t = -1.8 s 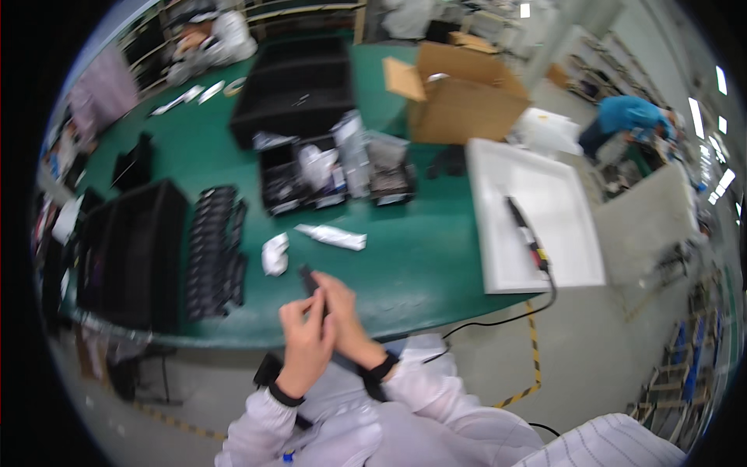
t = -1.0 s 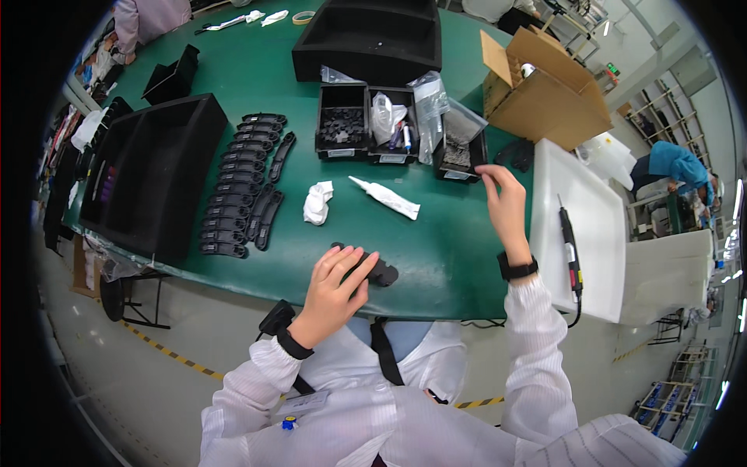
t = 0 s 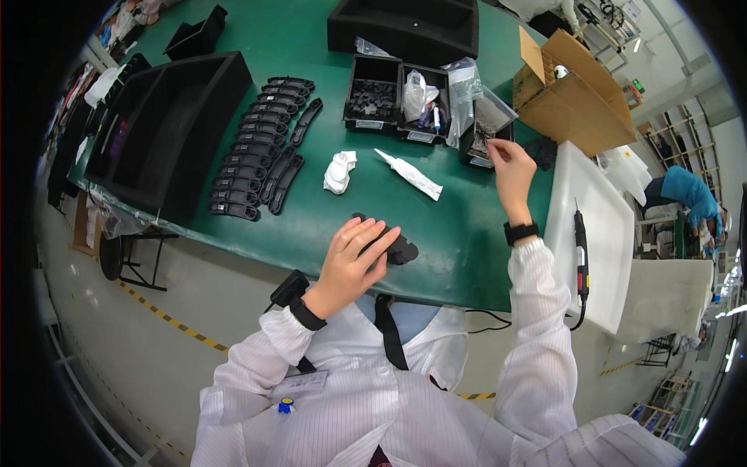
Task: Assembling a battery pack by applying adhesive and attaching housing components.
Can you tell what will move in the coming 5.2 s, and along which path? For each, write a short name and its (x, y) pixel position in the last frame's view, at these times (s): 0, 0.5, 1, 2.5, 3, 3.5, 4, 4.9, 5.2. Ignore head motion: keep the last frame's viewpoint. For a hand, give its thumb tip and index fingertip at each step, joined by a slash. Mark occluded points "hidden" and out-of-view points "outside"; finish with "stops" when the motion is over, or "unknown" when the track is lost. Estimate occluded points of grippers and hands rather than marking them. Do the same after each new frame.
right hand: (490, 146)/(489, 146) (425, 257)/(433, 246) (418, 260)/(429, 243) (417, 265)/(421, 258) (416, 266)/(420, 259) (415, 271)/(417, 266) (417, 283)/(411, 266) (568, 247)/(578, 249) (591, 270)/(584, 265)

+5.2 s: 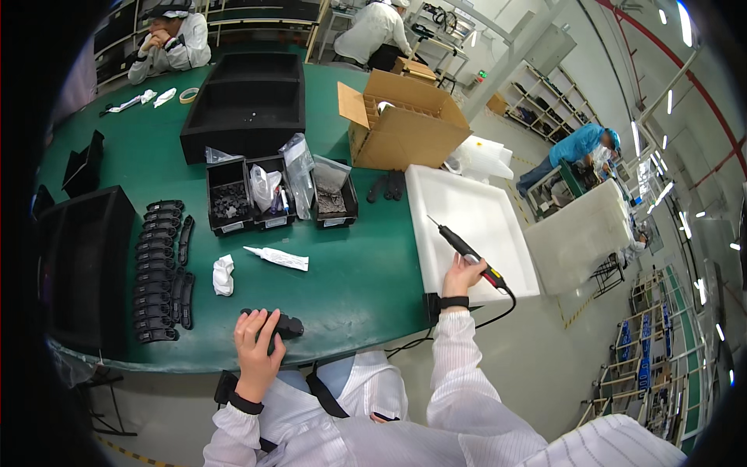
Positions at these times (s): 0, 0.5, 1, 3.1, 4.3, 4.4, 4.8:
black and red electric screwdriver: (470, 255) (461, 280) (335, 321) (284, 315) (279, 313) (280, 314) (300, 303)
right hand: (480, 257)/(473, 256) (491, 268)/(486, 246) (362, 305)/(371, 290) (319, 310)/(334, 295) (314, 304)/(324, 297) (314, 302)/(325, 296) (325, 299)/(338, 281)

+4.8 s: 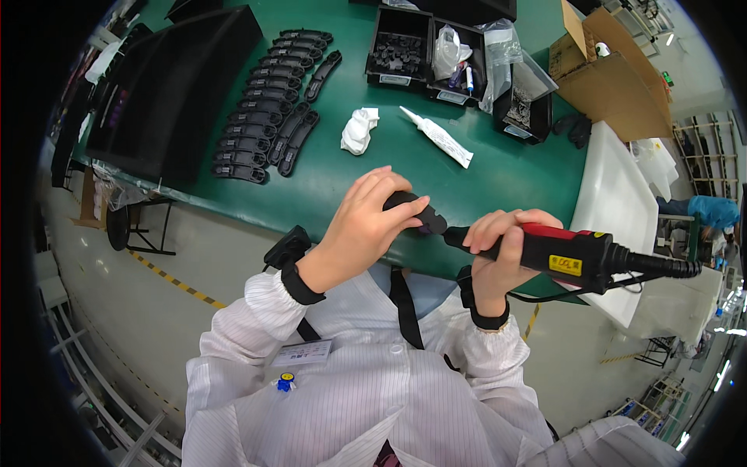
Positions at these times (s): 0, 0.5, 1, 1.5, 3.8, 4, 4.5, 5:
battery pack with purple cells and black housing: (411, 210) (411, 205) (414, 213) (421, 221) (436, 225) stops
black and red electric screwdriver: (537, 250) (583, 286) (590, 295) (591, 294) (554, 281) (556, 278) (558, 269) (559, 264)
left hand: (412, 221)/(425, 200) (415, 214)/(405, 204) (419, 208)/(420, 193) (398, 225)/(436, 208) (431, 236)/(450, 223) stops
right hand: (508, 228)/(529, 215) (565, 255)/(576, 244) (562, 257)/(574, 250) (570, 259)/(579, 254) (547, 256)/(555, 238) (548, 251)/(554, 238) (528, 237)/(551, 231) (525, 233)/(550, 226)

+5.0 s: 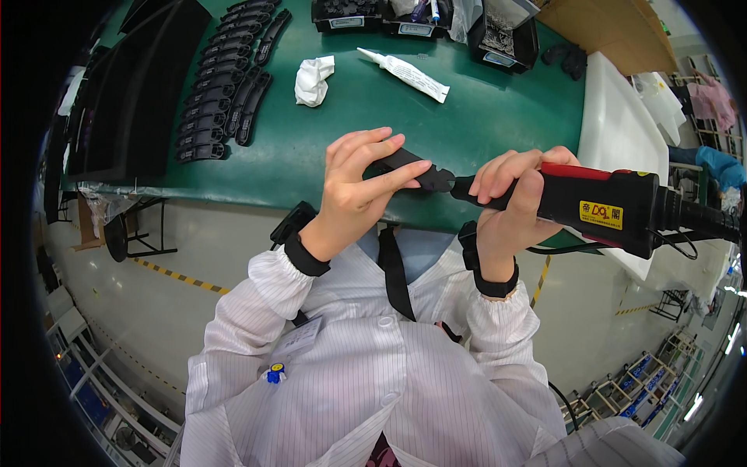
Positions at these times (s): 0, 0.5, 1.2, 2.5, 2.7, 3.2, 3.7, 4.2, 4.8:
black and red electric screwdriver: (563, 201) (561, 205) (564, 201) (652, 232) (649, 199) (619, 182) (626, 186) stops
left hand: (409, 183)/(425, 166) (409, 183)/(425, 166) (409, 182)/(426, 165) (400, 176)/(412, 159) (397, 178)/(411, 160) (400, 185)/(412, 166) (409, 191)/(422, 171) (392, 178)/(418, 160) (385, 181)/(403, 157)
right hand: (514, 164)/(547, 155) (512, 173)/(545, 159) (518, 175)/(550, 160) (669, 230)/(658, 201) (666, 206)/(648, 195) (621, 174)/(605, 159) (513, 46)/(503, 34) (500, 41)/(497, 40) (472, 93)/(459, 81)

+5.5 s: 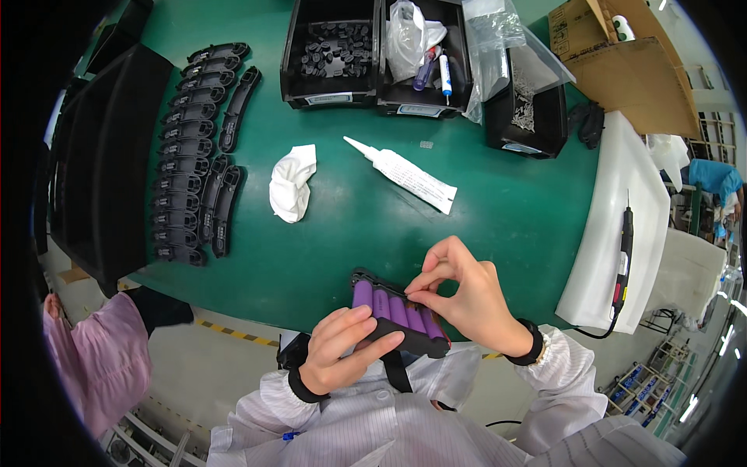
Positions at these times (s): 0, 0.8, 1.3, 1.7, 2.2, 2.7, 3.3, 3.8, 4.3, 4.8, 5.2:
left hand: (372, 334)/(399, 337) (383, 341)/(407, 341) (381, 341)/(405, 342) (374, 340)/(403, 345) (374, 340)/(402, 343) (373, 338)/(402, 344) (375, 341)/(403, 345) (376, 341)/(403, 345) (374, 341)/(402, 344) (365, 333)/(400, 337) (380, 327)/(402, 322)
right hand: (417, 292)/(434, 268) (417, 302)/(419, 273) (414, 304)/(414, 283) (411, 302)/(415, 284) (415, 303)/(411, 288) (416, 304)/(413, 284) (415, 298)/(417, 287) (412, 306)/(419, 299) (414, 305)/(418, 300) (494, 245)/(492, 237) (518, 121)/(512, 109)

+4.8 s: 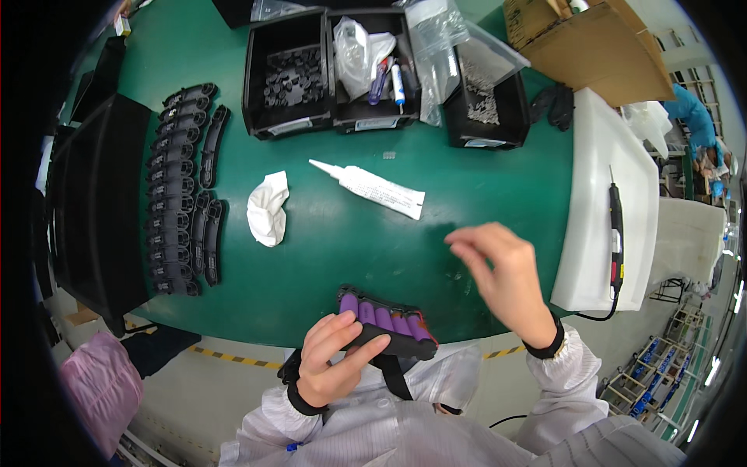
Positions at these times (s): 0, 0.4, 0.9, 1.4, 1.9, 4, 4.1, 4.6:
battery pack with purple cells and black housing: (385, 323) (379, 328) (371, 293) (368, 301) (365, 293) stops
left hand: (353, 344)/(384, 343) (365, 336)/(381, 329) (380, 312)/(374, 302) (372, 322)/(374, 308) (366, 322)/(371, 307) (361, 324)/(368, 309) (349, 324)/(356, 310) (346, 321)/(355, 304)
right hand: (465, 244)/(462, 236) (478, 116)/(470, 106) (469, 103)/(472, 102) (509, 163)/(516, 171) (412, 286)/(412, 275) (416, 437)/(400, 446) outside (621, 378)/(627, 369)

